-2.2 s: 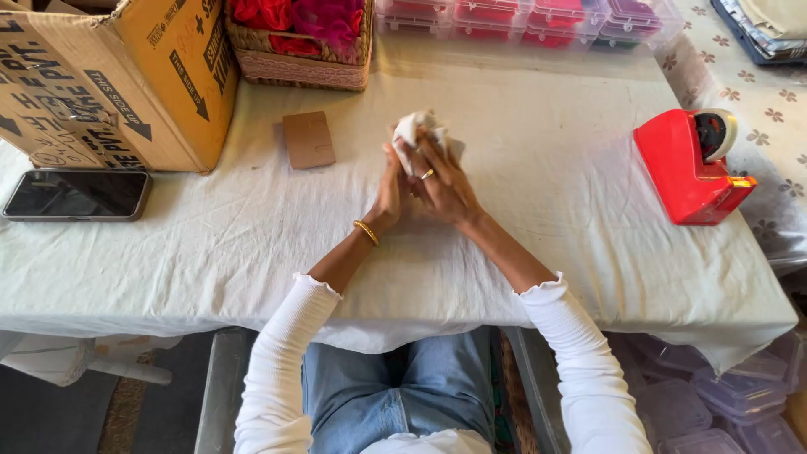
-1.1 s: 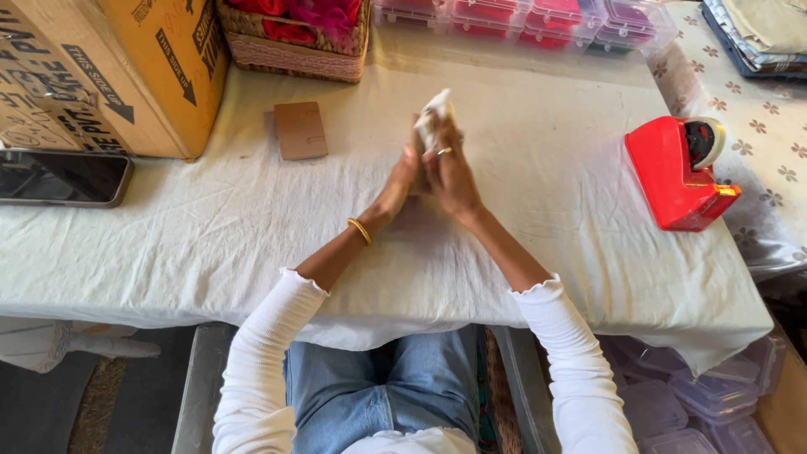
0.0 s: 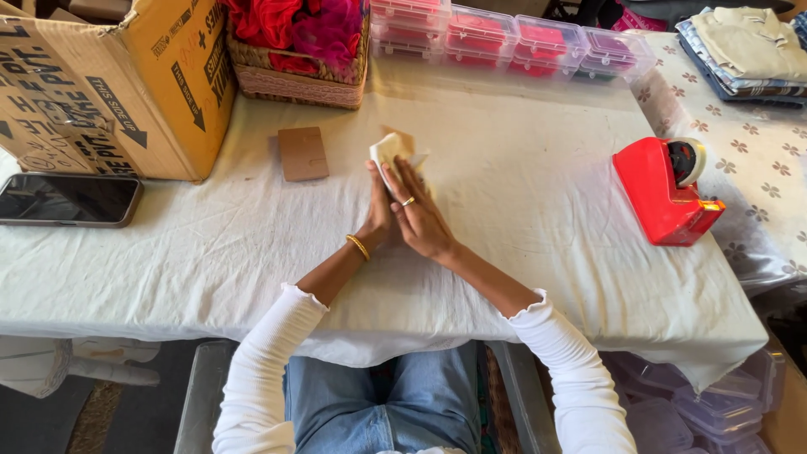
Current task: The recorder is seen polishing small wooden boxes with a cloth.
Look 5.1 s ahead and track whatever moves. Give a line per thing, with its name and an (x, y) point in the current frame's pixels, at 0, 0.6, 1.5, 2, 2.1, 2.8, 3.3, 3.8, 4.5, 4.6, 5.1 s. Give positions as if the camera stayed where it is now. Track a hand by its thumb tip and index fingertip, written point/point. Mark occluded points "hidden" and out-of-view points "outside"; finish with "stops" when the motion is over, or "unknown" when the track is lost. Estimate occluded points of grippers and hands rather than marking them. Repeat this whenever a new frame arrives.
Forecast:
white polishing cloth: (388, 153) (442, 175) (412, 165) (439, 148) (409, 161) (399, 157) (397, 153) (448, 173) (434, 158) (417, 136) (450, 167)
small flat wooden box: (397, 149) (442, 204) (422, 206) (418, 183) (400, 188) (407, 166) (400, 175) (441, 205) (417, 191) (397, 189) (434, 197)
left hand: (366, 169)/(395, 157) (452, 222)/(454, 217) (421, 183)/(434, 190) (400, 169)/(414, 161) (379, 165)/(395, 152) (384, 166)/(400, 170) (378, 165)/(387, 152) (444, 225)/(447, 185) (422, 185)/(426, 164) (395, 175)/(399, 161) (451, 230)/(441, 196)
right hand: (392, 200)/(385, 165) (453, 153)/(455, 173) (426, 181)/(416, 167) (441, 166)/(444, 154) (419, 188)/(417, 179) (398, 203)/(398, 160) (398, 207)/(389, 165) (475, 158)/(457, 156) (436, 170)/(443, 143) (407, 195)/(411, 156) (456, 159)/(447, 160)

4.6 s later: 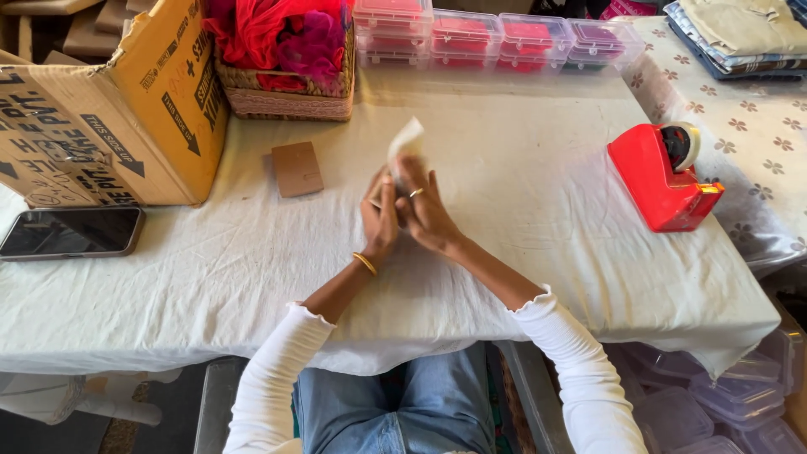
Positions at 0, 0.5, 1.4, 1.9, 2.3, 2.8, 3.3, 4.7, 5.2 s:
white polishing cloth: (405, 139) (440, 167) (448, 171) (406, 199) (452, 167) (433, 140) (396, 172) (400, 154) (415, 169)
small flat wooden box: (390, 193) (426, 198) (408, 163) (383, 156) (363, 152) (409, 146) (364, 153) (391, 193) (411, 200)
left hand: (387, 179)/(390, 165) (445, 229)/(434, 197) (423, 187)/(424, 166) (387, 163)/(406, 155) (369, 156)/(371, 143) (382, 159)/(417, 163) (335, 156)/(377, 150) (369, 178)/(395, 174) (433, 217)/(427, 194)
right hand: (399, 198)/(400, 159) (445, 159)/(436, 160) (439, 163)/(438, 158) (405, 213)/(397, 181) (464, 158)/(472, 143) (401, 204)/(392, 175) (396, 205)/(376, 189) (402, 191)/(388, 163) (408, 197)/(402, 167)

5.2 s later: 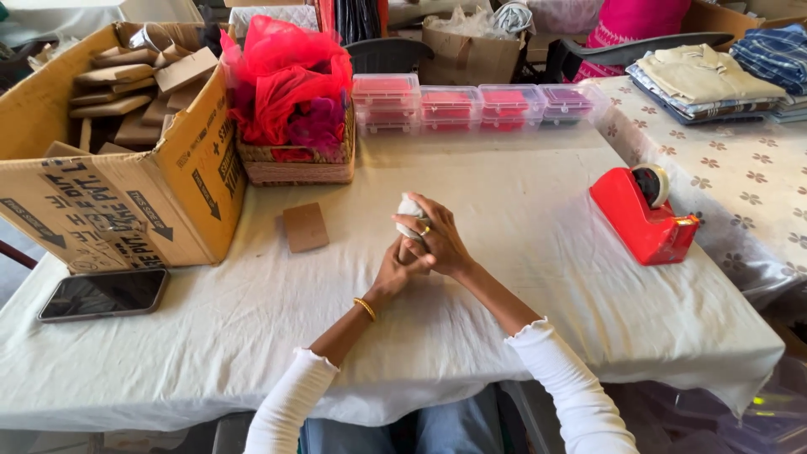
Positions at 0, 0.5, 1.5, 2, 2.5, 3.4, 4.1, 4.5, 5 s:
white polishing cloth: (410, 216) (426, 207) (433, 225) (383, 212) (404, 206) (419, 195) (409, 201) (415, 202) (433, 190)
small flat wooden box: (411, 245) (421, 245) (428, 258) (379, 207) (398, 235) (408, 229) (403, 239) (403, 233) (415, 235)
left hand: (432, 258)/(426, 238) (435, 254)/(435, 235) (444, 261)/(431, 232) (349, 225)/(376, 208) (373, 224)/(401, 211) (388, 218)/(409, 210) (389, 225)/(413, 219) (387, 220)/(400, 205) (407, 229)/(409, 209)
right hand: (406, 241)/(399, 215) (428, 213)/(422, 203) (434, 210)/(433, 212) (384, 260)/(378, 228) (403, 236)/(394, 210) (415, 208)/(416, 185) (405, 210)/(399, 201) (414, 208)/(411, 190) (427, 202)/(434, 180)

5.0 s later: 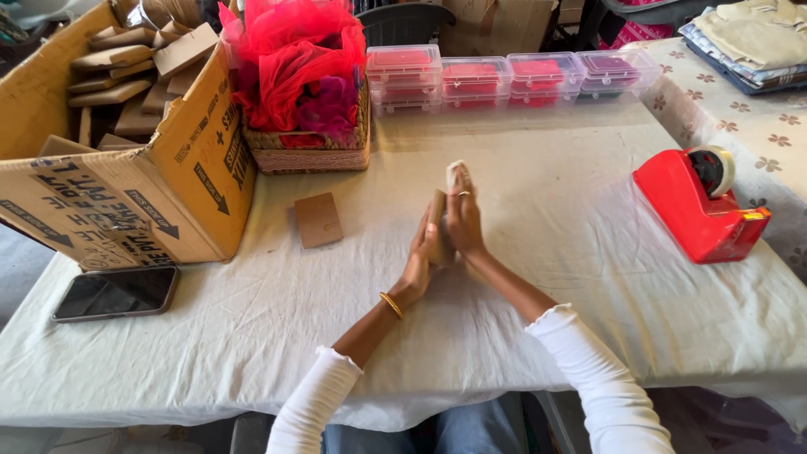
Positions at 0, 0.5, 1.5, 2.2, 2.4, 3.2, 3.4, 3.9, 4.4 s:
white polishing cloth: (458, 177) (445, 173) (441, 186) (408, 194) (397, 207) (461, 163) (407, 201) (423, 202) (449, 185)
small flat wooden box: (438, 227) (425, 206) (426, 230) (397, 226) (395, 203) (427, 216) (399, 232) (415, 237) (441, 241)
left hand: (430, 221)/(432, 199) (420, 208)/(419, 187) (416, 213)/(440, 202) (385, 205)/(411, 196) (378, 207)/(408, 200) (407, 203)/(432, 199) (380, 205)/(406, 189) (406, 214)/(430, 203) (429, 215)/(447, 206)
right hand: (452, 191)/(460, 166) (435, 200)/(445, 171) (425, 210)/(439, 175) (413, 224)/(409, 198) (401, 235)/(397, 210) (449, 190)/(457, 162) (405, 240)/(402, 205) (423, 231)/(419, 204) (447, 199)/(446, 184)

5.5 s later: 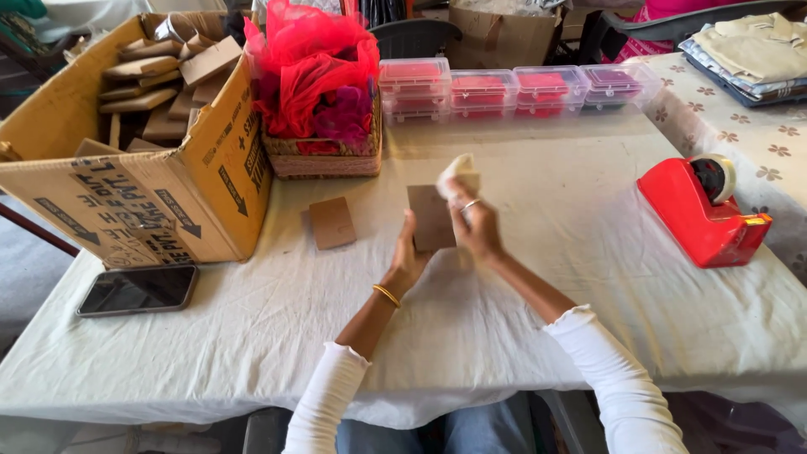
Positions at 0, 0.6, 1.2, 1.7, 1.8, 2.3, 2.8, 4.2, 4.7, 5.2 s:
white polishing cloth: (458, 175) (445, 221) (418, 207) (442, 211) (438, 214) (424, 180) (433, 203) (406, 203) (434, 216) (439, 213)
small flat wooden box: (431, 217) (452, 237) (402, 242) (445, 230) (449, 227) (421, 243) (417, 226) (425, 219) (436, 248) (436, 247)
left hand: (406, 211)/(432, 207) (464, 245)/(457, 226) (375, 215)/(412, 211) (457, 244)/(446, 223) (454, 241)/(443, 220) (414, 223)/(426, 220) (424, 228)/(413, 217) (385, 218)/(420, 203) (416, 225)/(432, 211) (424, 225)/(448, 227)
right hand: (453, 202)/(450, 179) (451, 200)/(452, 208) (404, 244)/(394, 220) (448, 200)/(453, 202) (458, 191)/(461, 195) (414, 232)/(412, 199) (440, 215)/(442, 192) (416, 231)/(418, 196) (441, 217)/(434, 193) (439, 214)/(432, 205)

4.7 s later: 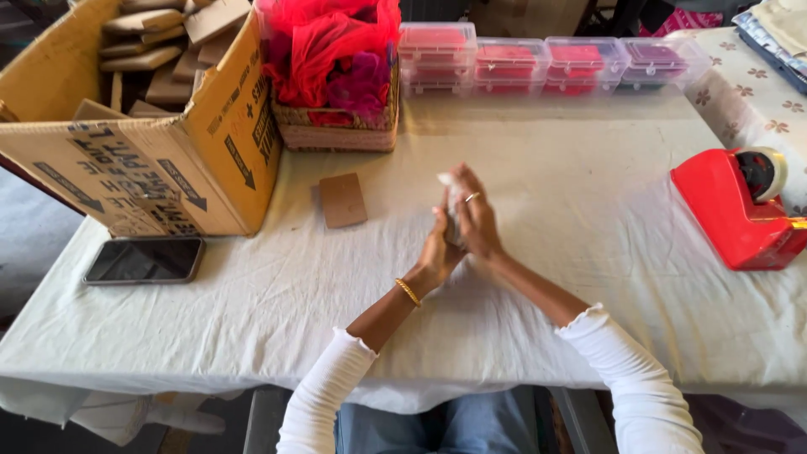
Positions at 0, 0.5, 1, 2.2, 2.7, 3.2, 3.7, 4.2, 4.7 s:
white polishing cloth: (451, 195) (457, 193) (434, 196) (427, 185) (429, 197) (443, 193) (491, 176) (443, 186) (420, 208)
small flat wooden box: (451, 230) (451, 228) (422, 222) (426, 231) (435, 231) (452, 241) (467, 215) (437, 227) (427, 228)
left hand: (431, 205)/(448, 189) (440, 204)/(464, 208) (399, 190)/(421, 171) (416, 190)/(444, 178) (427, 205)/(444, 189) (438, 209)/(467, 204) (456, 212)/(449, 200) (433, 208)/(453, 189) (410, 201)/(429, 183)
right hand: (459, 197)/(453, 170) (458, 195)/(451, 184) (440, 207)/(445, 178) (430, 210)/(427, 176) (445, 213)/(451, 178) (460, 190)/(454, 179) (497, 165)/(501, 173) (435, 219)/(438, 179) (414, 241)/(426, 198)

